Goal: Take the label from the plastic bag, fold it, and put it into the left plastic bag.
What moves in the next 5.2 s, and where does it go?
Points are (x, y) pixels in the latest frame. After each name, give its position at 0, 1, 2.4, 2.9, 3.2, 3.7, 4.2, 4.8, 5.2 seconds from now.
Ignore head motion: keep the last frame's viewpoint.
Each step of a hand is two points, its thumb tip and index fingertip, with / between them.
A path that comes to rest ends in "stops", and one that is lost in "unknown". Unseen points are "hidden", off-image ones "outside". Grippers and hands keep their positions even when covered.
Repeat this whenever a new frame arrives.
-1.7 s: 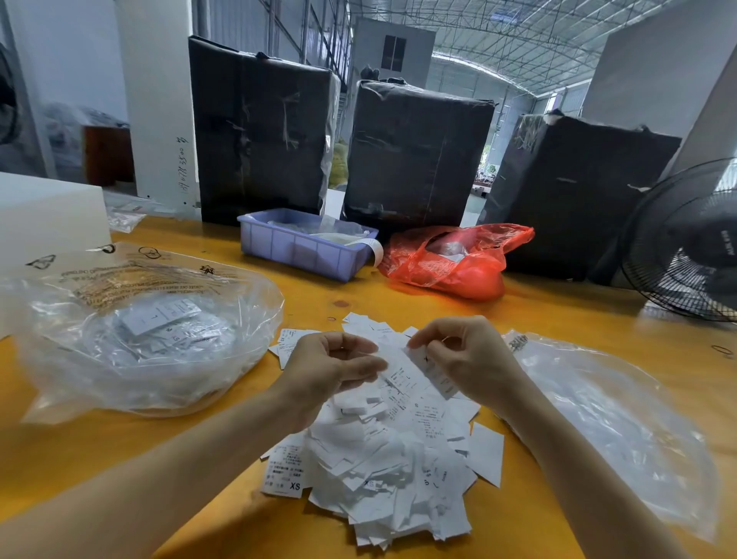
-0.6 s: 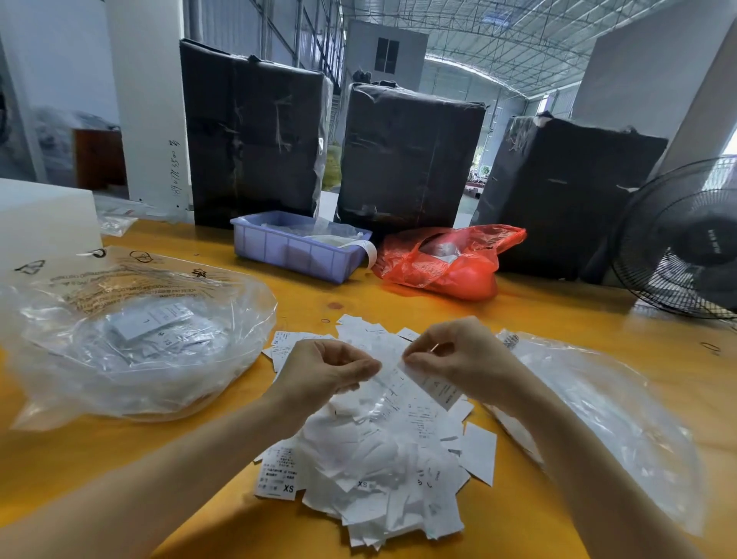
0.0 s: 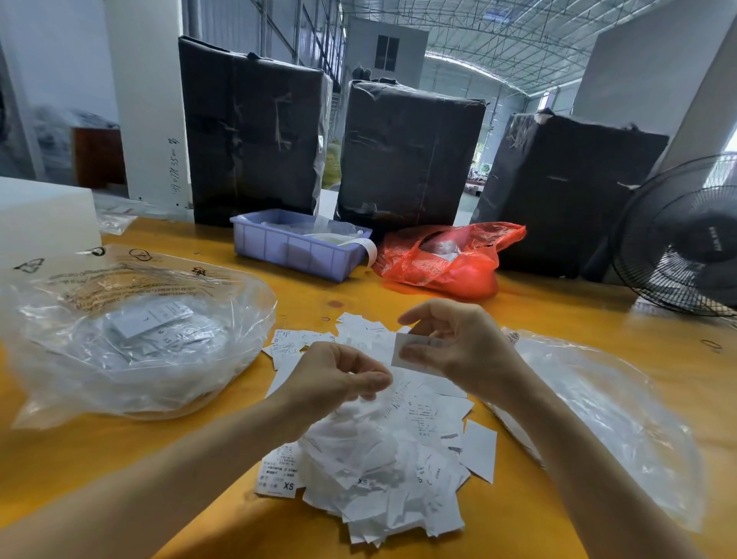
white paper size label: (417, 354) (420, 352) (417, 362) (419, 358) (418, 362) (412, 384) (396, 358) (362, 365) (356, 370)
left hand: (391, 380)/(389, 378) (397, 377)/(396, 378) (399, 382)/(396, 381) (397, 384)/(397, 380) (396, 381)/(397, 379) (398, 377)/(395, 378) (379, 347)/(383, 362) (367, 330)/(378, 345) (365, 325)/(383, 333)
right hand: (398, 354)/(395, 323) (400, 352)/(399, 324) (398, 361)/(394, 338) (399, 359)/(395, 334) (397, 359)/(393, 335) (387, 396)/(382, 359) (408, 363)/(408, 331) (375, 358)/(382, 324) (368, 358)/(370, 348)

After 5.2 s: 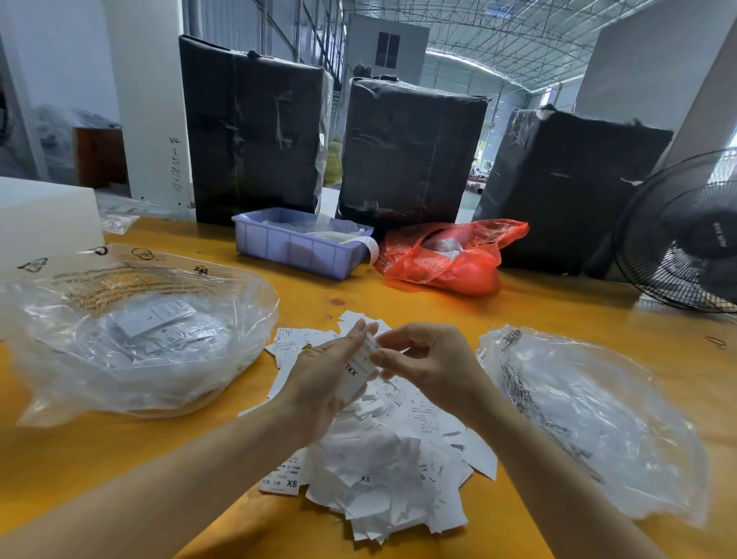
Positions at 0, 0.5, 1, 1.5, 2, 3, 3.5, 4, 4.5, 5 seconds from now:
white paper size label: (358, 368) (381, 353) (381, 368) hidden hidden hidden hidden hidden hidden hidden
left hand: (367, 323)/(385, 331) (372, 348)/(373, 353) (379, 378)/(377, 362) (142, 288)/(156, 289) (351, 305)/(344, 287) (442, 373)/(441, 350) (424, 334)/(420, 341) (434, 388)/(421, 352) (391, 351)/(383, 345) (392, 363)/(378, 347)
right hand: (370, 356)/(372, 346) (401, 345)/(403, 346) (401, 360)/(402, 349) (518, 333)/(517, 323) (558, 399)/(562, 399) (560, 355)/(562, 351) (415, 376)/(417, 376) (412, 378)/(417, 371) (454, 372)/(453, 376) (415, 395)/(427, 377)

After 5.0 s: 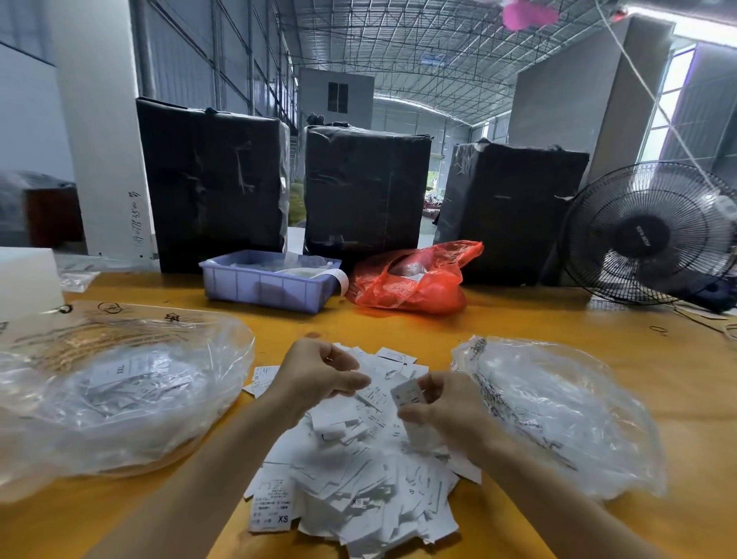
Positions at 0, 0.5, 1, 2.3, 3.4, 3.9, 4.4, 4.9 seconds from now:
white paper size label: (412, 401) (411, 376) (409, 384) (412, 386) (415, 382) (413, 391) (415, 399) (421, 389)
left hand: (370, 384)/(356, 370) (383, 401)/(378, 378) (391, 397)/(383, 370) (394, 389)/(383, 364) (391, 384)/(382, 361) (396, 387)/(387, 366) (392, 378)/(388, 373) (393, 375)/(387, 369)
right hand: (396, 413)/(406, 394) (398, 372)/(400, 359) (397, 380)/(399, 366) (397, 379)/(397, 365) (404, 376)/(402, 359) (394, 389)/(396, 370) (394, 395)/(397, 378) (400, 379)/(405, 379)

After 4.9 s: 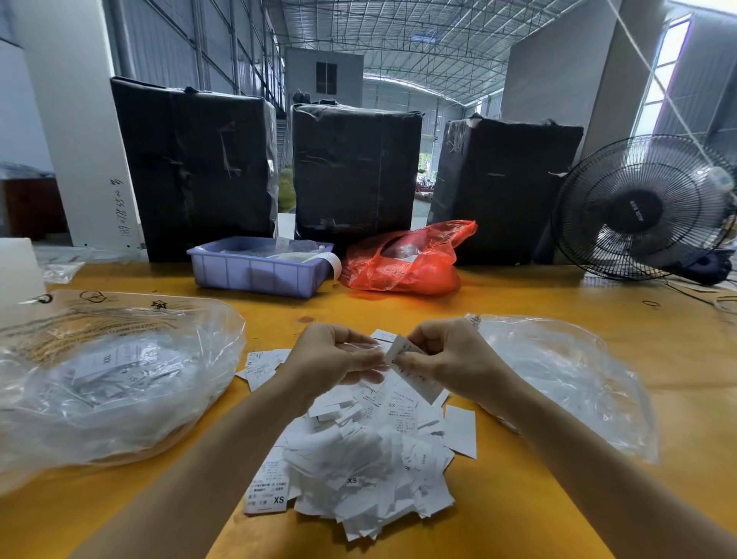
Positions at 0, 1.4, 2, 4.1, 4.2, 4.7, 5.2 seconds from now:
white paper size label: (415, 368) (404, 391) (379, 372) hidden hidden hidden hidden
left hand: (386, 355)/(380, 349) (394, 357)/(390, 368) (387, 344)/(386, 354) (143, 314)/(137, 312) (199, 299)/(192, 301) (369, 356)/(372, 352) (370, 355)/(374, 351)
right hand: (393, 358)/(398, 359) (387, 406)/(391, 322) (387, 356)/(387, 337) (502, 398)/(513, 373) (500, 385)/(514, 376) (523, 342)/(529, 343) (502, 386)/(528, 384)

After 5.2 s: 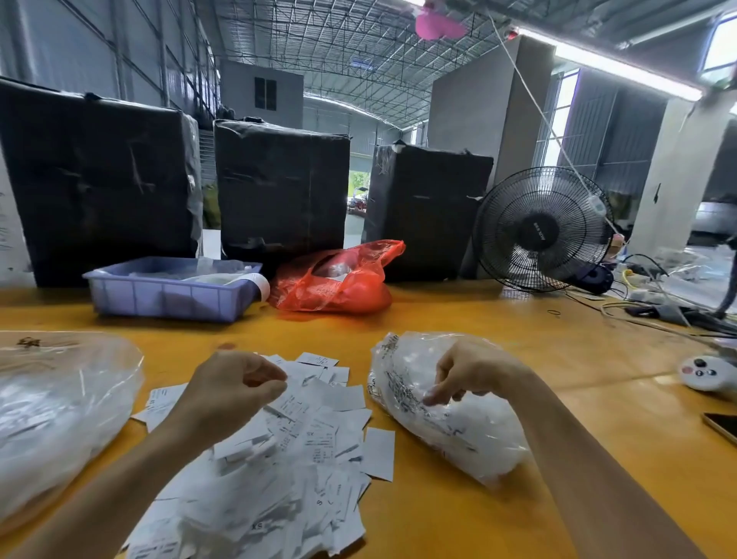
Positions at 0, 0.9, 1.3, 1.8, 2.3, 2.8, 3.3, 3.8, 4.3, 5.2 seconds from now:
white paper size label: hidden hidden hidden hidden hidden hidden (313, 403) (320, 379) (317, 384) (321, 377)
left hand: (285, 383)/(288, 380) (273, 377)/(260, 381) (269, 385)/(262, 382) (274, 402)/(266, 384) (275, 382)/(276, 387) (274, 390)/(274, 391) (283, 387)/(282, 394) (293, 395)/(294, 400) (299, 386)/(301, 394) (297, 389)/(299, 395)
right hand: (418, 403)/(441, 400) (324, 401)/(342, 416) (298, 464)/(319, 426) (298, 462)/(321, 427) (320, 423)/(329, 404) (295, 465)/(311, 415) (309, 402)/(317, 399) (314, 369)/(314, 365) (312, 374)/(311, 370) (314, 368)/(313, 363)

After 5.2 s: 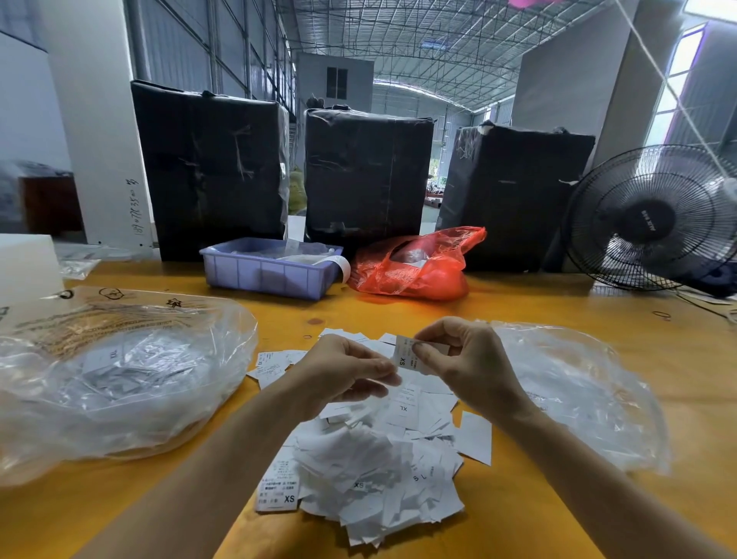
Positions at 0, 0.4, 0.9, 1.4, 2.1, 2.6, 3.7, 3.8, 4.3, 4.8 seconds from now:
white paper size label: (418, 355) (418, 355) (406, 375) (399, 375) (381, 370) (389, 364) (386, 375) (390, 371) hidden hidden
left hand: (395, 364)/(397, 370) (396, 364)/(399, 370) (395, 364)/(392, 370) (402, 359)/(398, 370) (384, 329)/(389, 348) (390, 329)/(393, 348) (397, 328)/(401, 353) (398, 349)/(390, 367) (178, 308)/(178, 320) (230, 325)/(205, 305)
right hand: (412, 346)/(411, 341) (413, 344)/(413, 341) (402, 365)/(403, 364) (397, 374)/(402, 344) (384, 372)/(380, 334) (407, 350)/(404, 360) (402, 358)/(406, 361) (407, 360)/(411, 357) (391, 389)/(392, 361) (411, 349)/(416, 326)

